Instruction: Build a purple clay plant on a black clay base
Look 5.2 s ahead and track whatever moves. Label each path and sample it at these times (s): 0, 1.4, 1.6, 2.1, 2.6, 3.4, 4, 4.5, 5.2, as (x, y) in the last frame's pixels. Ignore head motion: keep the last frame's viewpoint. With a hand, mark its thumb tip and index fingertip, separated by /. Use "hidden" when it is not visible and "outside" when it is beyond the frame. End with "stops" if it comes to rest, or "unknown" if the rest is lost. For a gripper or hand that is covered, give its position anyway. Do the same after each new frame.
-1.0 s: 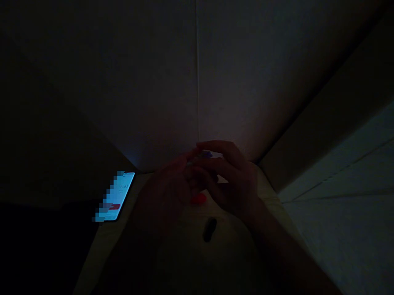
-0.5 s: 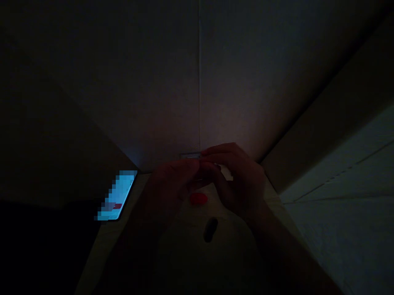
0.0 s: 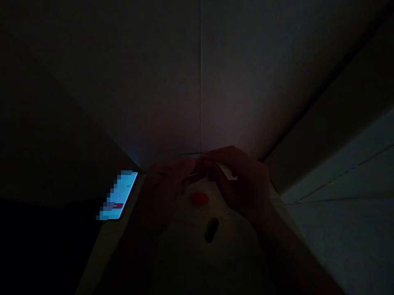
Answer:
small purple clay piece: (201, 162) (232, 149) (237, 143) (237, 142) (223, 151) (215, 158) (219, 158) (227, 156) (230, 147)
left hand: (197, 157)/(202, 167) (193, 155)/(196, 163) (201, 168)/(202, 176) (207, 181)/(210, 186) stops
right hand: (206, 163)/(200, 163) (244, 136)/(237, 148) (237, 139)/(239, 138) (239, 135)/(235, 142) (219, 151)/(228, 148) (214, 161)/(217, 154) (219, 156)/(228, 158) (222, 152)/(228, 159) (234, 141)/(228, 145)

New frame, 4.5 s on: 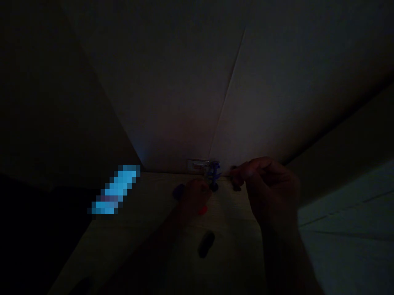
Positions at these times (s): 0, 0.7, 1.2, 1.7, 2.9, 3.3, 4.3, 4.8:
small purple clay piece: (243, 170) (247, 162) (242, 168) hidden (250, 164) (241, 174) (237, 173) (236, 173)
right hand: (239, 165)/(243, 173) (253, 156)/(244, 159) (242, 164)/(249, 166) (269, 155)/(247, 165) (247, 163)/(250, 157) (235, 176)/(248, 169) (235, 174)/(242, 168) (237, 171)/(238, 166)

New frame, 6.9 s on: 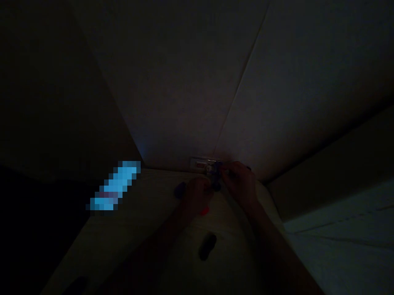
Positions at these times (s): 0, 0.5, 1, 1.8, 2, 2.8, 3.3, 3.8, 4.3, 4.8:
purple clay plant on black base: (216, 175) (217, 175) (217, 176) (216, 174) (216, 175) (190, 170) (195, 221) (169, 227) (163, 226) (159, 225)
left hand: (210, 191)/(213, 191) (210, 191)/(212, 192) (210, 191)/(212, 191) (218, 189)/(215, 189) (218, 189)/(215, 187) (191, 192)/(188, 186) (203, 262)/(198, 241) (178, 254)/(173, 243) (171, 252)/(166, 238) (170, 251)/(169, 238)
right hand: (222, 170)/(219, 169) (223, 170)/(221, 169) (222, 169)/(220, 170) (230, 166)/(228, 168) (241, 163)/(239, 175) (228, 236)/(231, 235) (236, 285)/(225, 294) (185, 290)/(178, 293) (185, 294)/(180, 290) (190, 245)/(186, 246)

